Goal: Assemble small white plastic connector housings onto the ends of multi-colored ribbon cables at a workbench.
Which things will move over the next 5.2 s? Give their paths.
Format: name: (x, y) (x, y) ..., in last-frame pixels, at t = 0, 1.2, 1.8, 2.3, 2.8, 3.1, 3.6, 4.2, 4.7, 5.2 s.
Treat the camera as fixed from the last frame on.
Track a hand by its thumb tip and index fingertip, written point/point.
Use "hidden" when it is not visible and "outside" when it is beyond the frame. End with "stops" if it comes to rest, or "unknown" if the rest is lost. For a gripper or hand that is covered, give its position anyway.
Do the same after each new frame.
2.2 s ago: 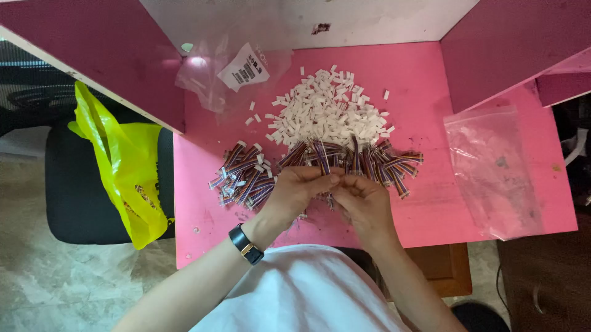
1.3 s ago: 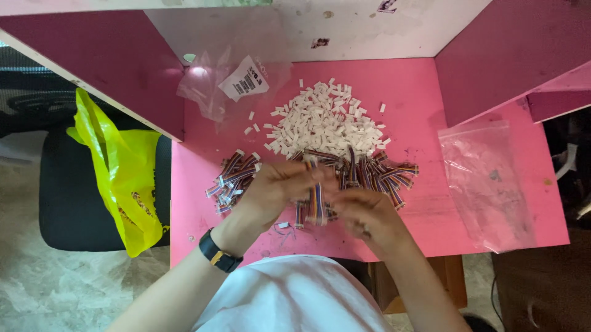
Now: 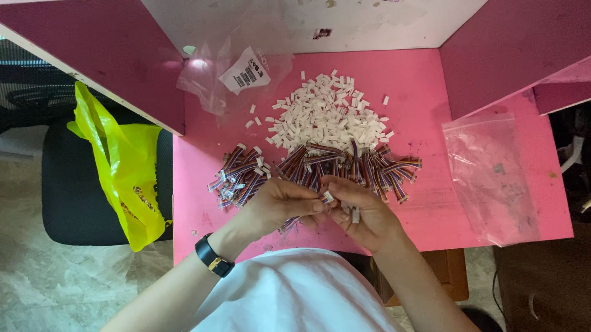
multi-colored ribbon cable: (297, 218) (290, 218) (295, 214) (305, 196) (313, 203) (311, 194) (312, 188) (305, 185) stops
white connector housing: (328, 196) (328, 202) (328, 202) (330, 190) (327, 191) (323, 191) (326, 186) (319, 181) stops
handful of white connector housings: (354, 214) (365, 221) (357, 199) (356, 193) (351, 191) (345, 192) (347, 189) hidden hidden hidden
left hand: (316, 205)/(322, 202) (315, 211)/(319, 210) (316, 213)/(318, 210) (321, 200)/(326, 203) (315, 192)/(322, 198) (308, 197)/(310, 209) (317, 194)/(312, 211) (307, 191)/(309, 187) (311, 189)/(305, 197) (308, 191)/(299, 195)
right hand: (333, 188)/(324, 179) (336, 206)/(327, 192) (338, 207)/(331, 193) (333, 200)/(331, 186) (327, 199)/(325, 185) (322, 201)/(321, 188) (325, 195)/(323, 183) (327, 186)/(321, 185) (329, 190)/(324, 189) (324, 194)/(318, 193)

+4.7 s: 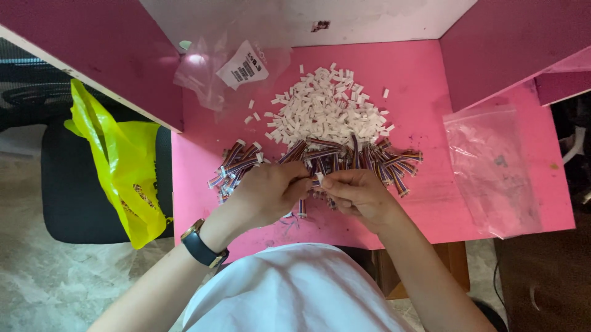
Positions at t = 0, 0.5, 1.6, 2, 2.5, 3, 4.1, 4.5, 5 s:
multi-colored ribbon cable: (303, 180) (304, 180) (268, 173) (255, 170) (255, 170) (255, 170) (255, 170) (255, 170) hidden
multi-colored ribbon cable: (356, 152) (356, 152) (350, 153) (348, 148) (310, 169) (306, 175) (286, 211) (288, 207) (275, 197)
white connector housing: (319, 177) (317, 179) (286, 161) (274, 154) (274, 154) (274, 154) (274, 154) (274, 154) hidden
white connector housing: hidden hidden hidden hidden hidden hidden (317, 189) (319, 184) (327, 168)
handful of white connector housings: hidden hidden hidden hidden (346, 190) (346, 199) (345, 201) (348, 206) (359, 193)
left hand: (309, 183)/(304, 191) (307, 185)/(297, 189) (303, 174)/(308, 168) (312, 177)/(322, 175) (308, 151)/(319, 150) (307, 161)/(321, 164) (307, 199)/(314, 201) (307, 195)/(315, 195) (314, 180)/(320, 178)
right hand: (328, 184)/(323, 183) (323, 188)/(317, 187) (352, 171)/(360, 170) (343, 169)/(348, 173) (315, 195)/(317, 194) (312, 206)/(314, 205) (330, 182)/(320, 172) (326, 193)/(316, 183) (333, 179)/(321, 170)

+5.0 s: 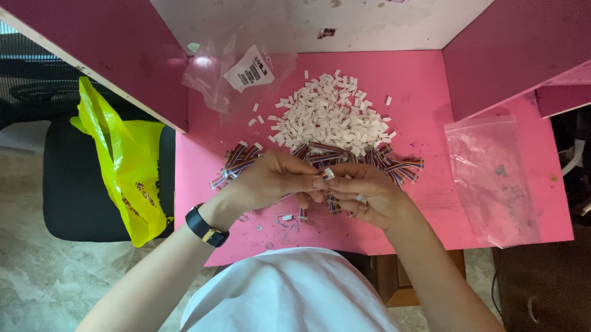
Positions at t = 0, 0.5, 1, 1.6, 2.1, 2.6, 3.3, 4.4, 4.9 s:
multi-colored ribbon cable: (280, 197) (277, 192) (279, 189) (271, 195) (300, 178) (303, 177) (266, 195) hidden hidden
multi-colored ribbon cable: (405, 162) (405, 162) (405, 162) (405, 162) (405, 162) (405, 162) (404, 164) (325, 154) (313, 154)
white connector housing: (329, 173) (329, 175) (328, 176) (323, 172) (321, 178) (321, 176) (282, 179) hidden hidden
handful of white connector housings: (360, 198) (363, 191) (363, 192) (349, 174) (347, 180) (343, 182) hidden (362, 206) hidden
left hand: (316, 184)/(323, 182) (315, 185)/(316, 189) (316, 186)/(317, 188) (313, 179)/(316, 181) (309, 182)/(310, 189) (309, 180)/(305, 197) (281, 162)/(289, 154) (325, 164)/(326, 168) (327, 165)/(332, 170)
right hand: (335, 184)/(323, 175) (338, 178)/(325, 166) (340, 181)/(327, 167) (327, 183)/(323, 169) (323, 188)/(320, 175) (321, 186)/(319, 175) (422, 175)/(422, 171) (343, 177)/(328, 179) (325, 182)/(320, 183)

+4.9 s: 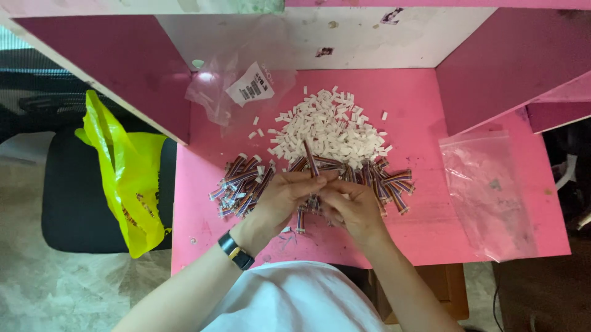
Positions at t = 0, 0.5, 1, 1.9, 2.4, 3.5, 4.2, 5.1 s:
multi-colored ribbon cable: (313, 168) (311, 184) (311, 210) (289, 222) (281, 216) (277, 212) (281, 211) (300, 197)
left hand: (327, 179)/(332, 183) (305, 154)/(319, 154) (324, 193)/(328, 197) (307, 211)/(316, 208) (309, 206)/(314, 209) (310, 203)/(313, 203) (309, 203)/(315, 203) (310, 202)/(316, 208)
right hand: (324, 194)/(319, 195) (319, 205)/(317, 208) (323, 175)/(320, 173) (324, 205)/(313, 194) (332, 204)/(320, 196) (331, 201)/(321, 190) (328, 203)/(323, 195) (322, 202)/(320, 193)

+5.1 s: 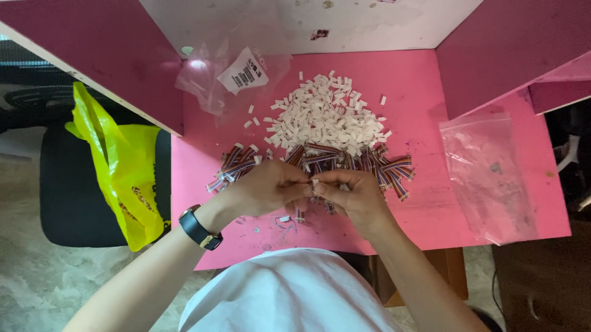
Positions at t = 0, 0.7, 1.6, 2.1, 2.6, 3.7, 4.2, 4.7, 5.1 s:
multi-colored ribbon cable: (295, 184) (260, 191) (260, 191) (260, 191) hidden hidden hidden hidden hidden
multi-colored ribbon cable: (395, 162) (396, 164) (395, 169) (322, 155) (315, 189) (284, 209) (278, 209) stops
white connector housing: (315, 183) (277, 180) hidden hidden hidden hidden hidden hidden hidden
left hand: (305, 189)/(312, 195) (263, 167)/(265, 159) (293, 181)/(300, 180) (325, 170)/(331, 169) (321, 172)/(330, 177) (301, 197)/(308, 197) (302, 203)/(309, 203) stops
right hand: (318, 189)/(315, 180) (408, 167)/(409, 155) (401, 177)/(408, 180) (328, 187)/(324, 191) (340, 167)/(327, 172) (325, 182)/(317, 175) (327, 195)/(316, 188) stops

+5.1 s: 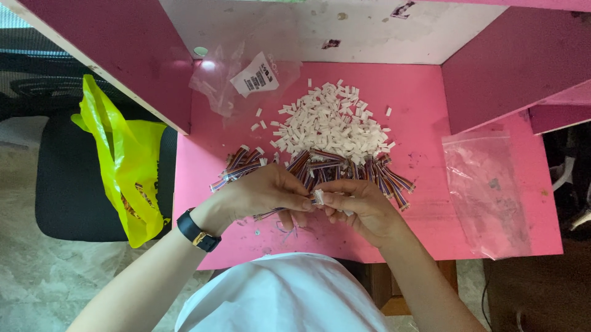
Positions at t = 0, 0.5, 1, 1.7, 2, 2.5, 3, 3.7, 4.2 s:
multi-colored ribbon cable: (279, 209) (281, 210) (300, 194) (297, 195) (298, 193) (304, 192) (306, 195) (290, 187) (280, 181)
multi-colored ribbon cable: (399, 179) (399, 179) (399, 179) (399, 179) (399, 179) (399, 179) (399, 179) (398, 175) (377, 171)
white connector housing: (319, 196) (316, 200) (317, 193) (314, 197) (315, 193) (321, 196) (320, 194) (294, 176) (275, 163)
handful of white connector housings: (346, 212) (347, 199) (341, 196) (337, 199) (336, 198) (343, 201) hidden hidden hidden
left hand: (306, 207)/(311, 206) (305, 207)/(309, 210) (307, 198)/(315, 209) (298, 200)/(304, 203) (303, 200)/(300, 210) (308, 198)/(305, 206) (308, 204)/(305, 205) (298, 173)/(301, 171) (383, 180)/(386, 180)
right hand: (328, 200)/(321, 189) (323, 205)/(320, 194) (319, 199)/(316, 188) (315, 200)/(313, 192) (314, 201)/(312, 192) (319, 204)/(318, 195) (318, 200)/(316, 190) (403, 186)/(407, 189) (374, 190)/(371, 194)

